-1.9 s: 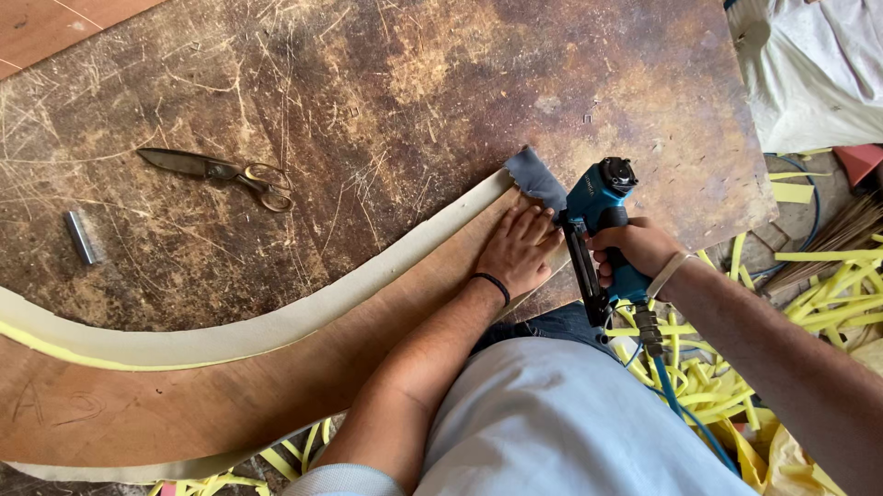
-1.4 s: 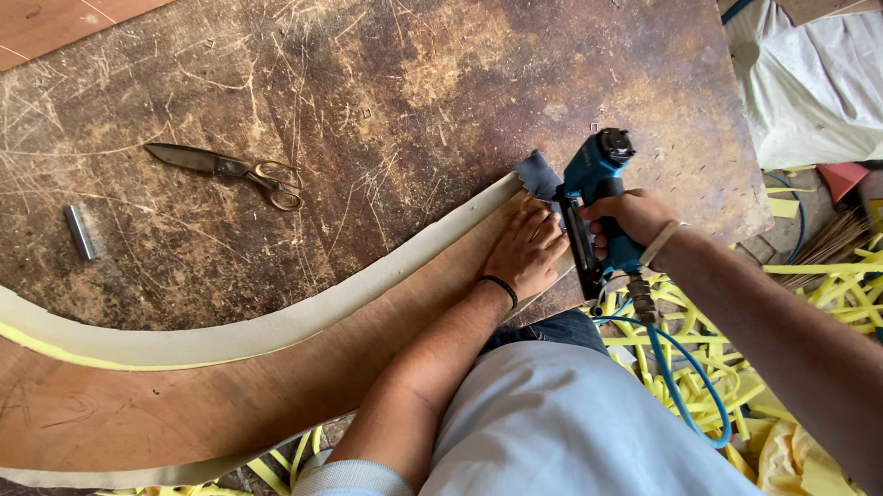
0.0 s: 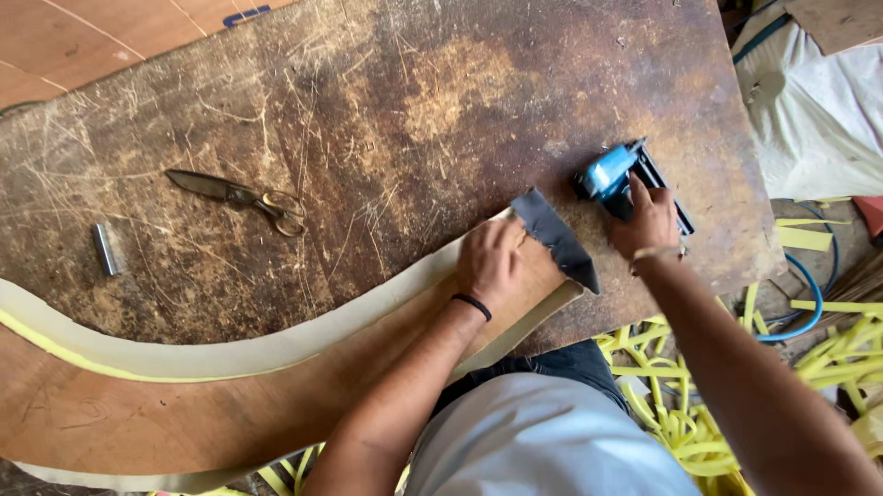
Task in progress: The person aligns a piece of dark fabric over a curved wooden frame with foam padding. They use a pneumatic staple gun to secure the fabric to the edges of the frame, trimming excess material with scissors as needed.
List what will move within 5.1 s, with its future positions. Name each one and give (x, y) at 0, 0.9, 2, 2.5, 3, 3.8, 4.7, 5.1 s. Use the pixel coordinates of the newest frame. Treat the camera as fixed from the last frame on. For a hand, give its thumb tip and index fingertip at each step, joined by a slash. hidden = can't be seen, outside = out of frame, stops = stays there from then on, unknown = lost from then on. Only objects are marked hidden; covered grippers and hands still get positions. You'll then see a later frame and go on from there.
blue pneumatic staple gun: (628, 186) (632, 189) (623, 197) (580, 200) (642, 155) (642, 182) stops
curved wooden panel with foam and dark fabric: (262, 400) (332, 362) (295, 391) (296, 392) (282, 394) (302, 396) stops
left hand: (516, 252)/(518, 223) (525, 213)/(527, 211) (549, 256)/(540, 218) (552, 249)/(543, 224) (549, 245)/(545, 228) (568, 251)/(538, 220) (567, 264)/(537, 222) (566, 242)/(536, 221)
right hand: (612, 211)/(639, 166) (531, 239)/(535, 226) (619, 221)/(628, 203) (580, 226)/(597, 233) (637, 199)/(658, 160) (581, 279)/(568, 267) (550, 246)/(564, 257) (574, 220)/(566, 227)

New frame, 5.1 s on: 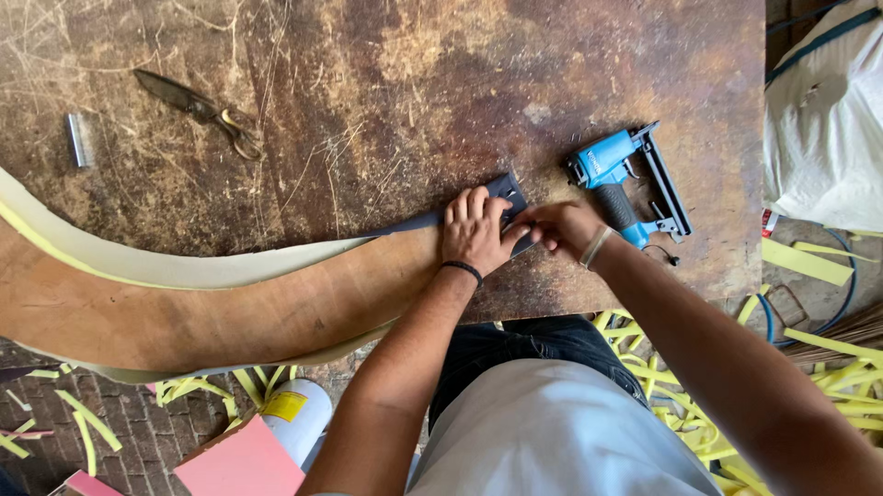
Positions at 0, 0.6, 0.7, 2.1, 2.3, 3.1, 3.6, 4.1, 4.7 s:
blue pneumatic staple gun: (624, 183) (619, 191) (619, 220) (557, 276) (549, 286) (468, 310) (285, 281) (176, 276) (168, 269)
curved wooden panel with foam and dark fabric: (228, 320) (222, 330) (224, 330) (227, 313) (295, 282) (433, 241) (396, 244) (321, 285) (313, 278)
left hand: (528, 237)/(505, 207) (521, 231)/(505, 208) (521, 230)/(505, 207) (320, 275)/(301, 265) (386, 240)/(364, 241) (202, 288)/(186, 280) (149, 209)/(138, 207) (177, 208)/(168, 190) (203, 195)/(206, 198)
right hand: (543, 215)/(536, 221) (610, 229)/(645, 190) (603, 248)/(630, 218) (544, 308)/(565, 315) (533, 313)/(551, 315) (480, 344)/(496, 299) (322, 312)/(314, 267) (220, 286)/(211, 266) (175, 229)/(208, 193)

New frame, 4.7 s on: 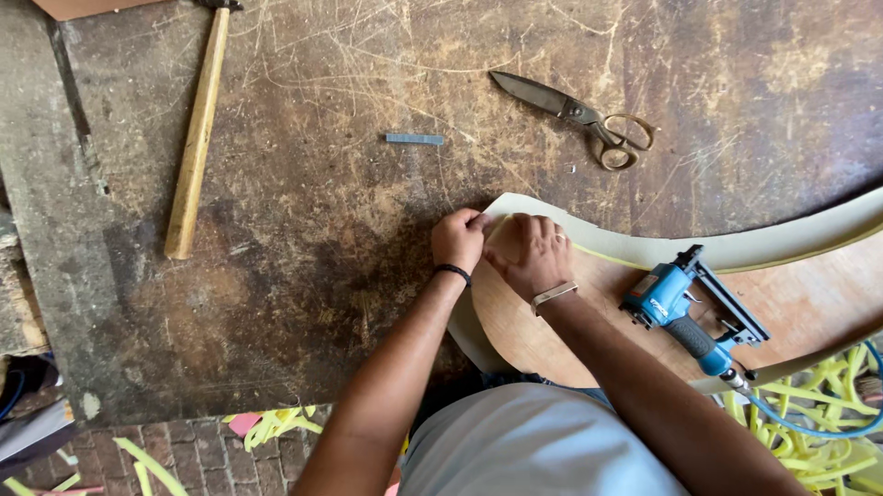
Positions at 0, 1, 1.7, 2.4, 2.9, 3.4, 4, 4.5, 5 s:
blue pneumatic staple gun: (687, 307) (687, 307) (687, 307) (669, 298) (543, 255) (562, 255) (588, 325) (595, 317) (542, 267)
curved wooden panel with foam and dark fabric: (766, 306) (762, 309) (762, 282) (772, 305) (771, 303) (776, 291) (756, 308) (749, 310) (732, 324)
left hand: (487, 217)/(482, 221) (480, 207)/(506, 214) (513, 242)/(530, 264) (536, 251)/(529, 214) (539, 251)/(538, 210) (516, 252)/(519, 224) (514, 269)/(552, 277) (506, 274)/(519, 248) (524, 277)/(516, 236)
right hand: (490, 256)/(527, 217) (512, 226)/(517, 257) (522, 244)/(528, 269) (664, 326)/(691, 288) (561, 271)/(578, 270) (575, 282)/(595, 282) (609, 354)/(622, 341) (620, 354)/(636, 342) (566, 299)/(587, 291)

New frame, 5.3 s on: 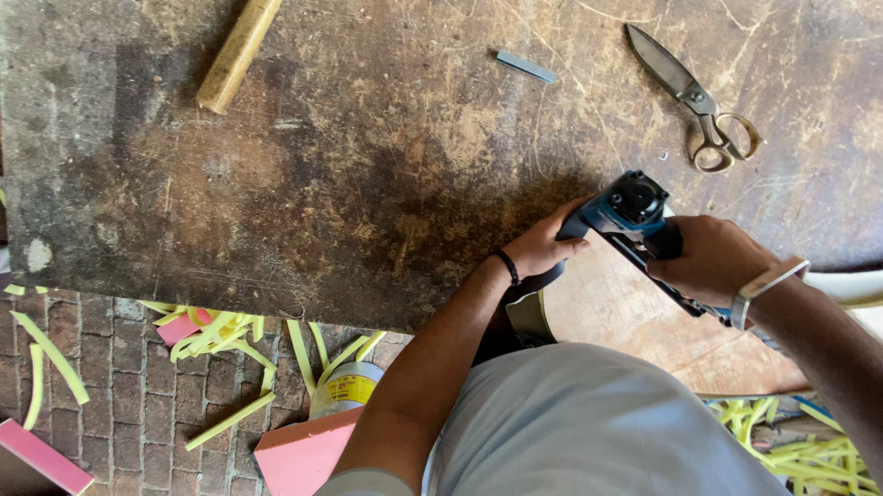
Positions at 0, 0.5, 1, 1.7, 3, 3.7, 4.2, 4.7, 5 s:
blue pneumatic staple gun: (640, 227) (634, 227) (726, 186) (744, 204) (742, 179) (644, 264) (730, 328) (750, 336) (746, 332)
curved wooden panel with foam and dark fabric: (786, 338) (793, 318) (790, 322) (785, 326) (782, 334) (786, 345) (788, 344) (780, 323) (750, 309)
left hand: (588, 245)/(584, 198) (584, 248)/(577, 193) (578, 184)/(572, 207) (578, 202)/(567, 213) (585, 231)/(591, 220) (583, 243)/(593, 224) (592, 202)/(608, 167) (499, 248)/(496, 228) (464, 278)/(443, 266)
right hand: (649, 266)/(658, 257) (642, 262)/(654, 252) (698, 220)/(739, 171) (617, 191)/(624, 182) (702, 215)/(734, 196) (620, 277)/(633, 297) (696, 341)/(705, 341) (728, 372)/(769, 335) (733, 367)/(765, 324)

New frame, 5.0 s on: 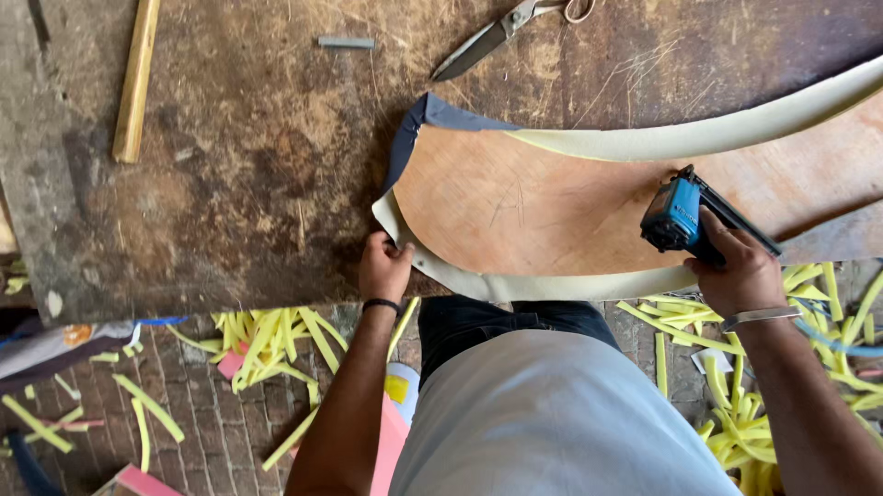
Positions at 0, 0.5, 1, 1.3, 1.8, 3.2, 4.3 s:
blue pneumatic staple gun: (694, 223) (733, 174) (729, 187) (718, 198) (743, 192) (743, 192) (752, 202)
curved wooden panel with foam and dark fabric: (697, 200) (676, 194) (674, 203) (675, 210) (667, 201) (641, 226) (708, 221)
left hand: (409, 247)/(390, 241) (376, 230)/(377, 228) (402, 247)/(403, 249) (389, 235)/(390, 237) (454, 275)/(460, 284) (442, 258)/(455, 249) (443, 242)/(413, 237)
right hand: (691, 263)/(706, 208) (722, 217)/(737, 177) (712, 228)/(728, 178) (703, 240)/(717, 191) (627, 246)/(626, 220) (455, 264)/(470, 261) (704, 249)/(758, 196)

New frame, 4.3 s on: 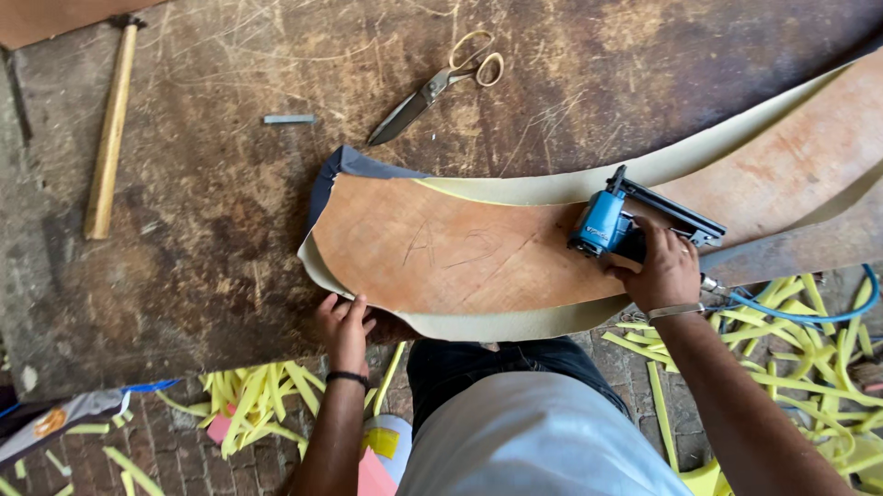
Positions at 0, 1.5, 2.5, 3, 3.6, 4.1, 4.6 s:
blue pneumatic staple gun: (632, 225) (498, 242) (498, 242) (508, 241) (497, 214) (336, 292) (404, 234)
curved wooden panel with foam and dark fabric: (607, 245) (519, 236) (513, 266) (545, 242) (567, 259) (566, 267) (564, 256)
left hand: (361, 296)/(339, 294) (387, 310)/(384, 311) (371, 295)/(382, 276) (414, 268)/(414, 264) (422, 259)/(411, 263) stops
right hand: (607, 272)/(641, 218) (384, 308)/(412, 295) (380, 297)/(403, 303) (507, 243)/(510, 227) (534, 238)/(556, 212) (403, 282)/(419, 262) (457, 244)/(467, 213)

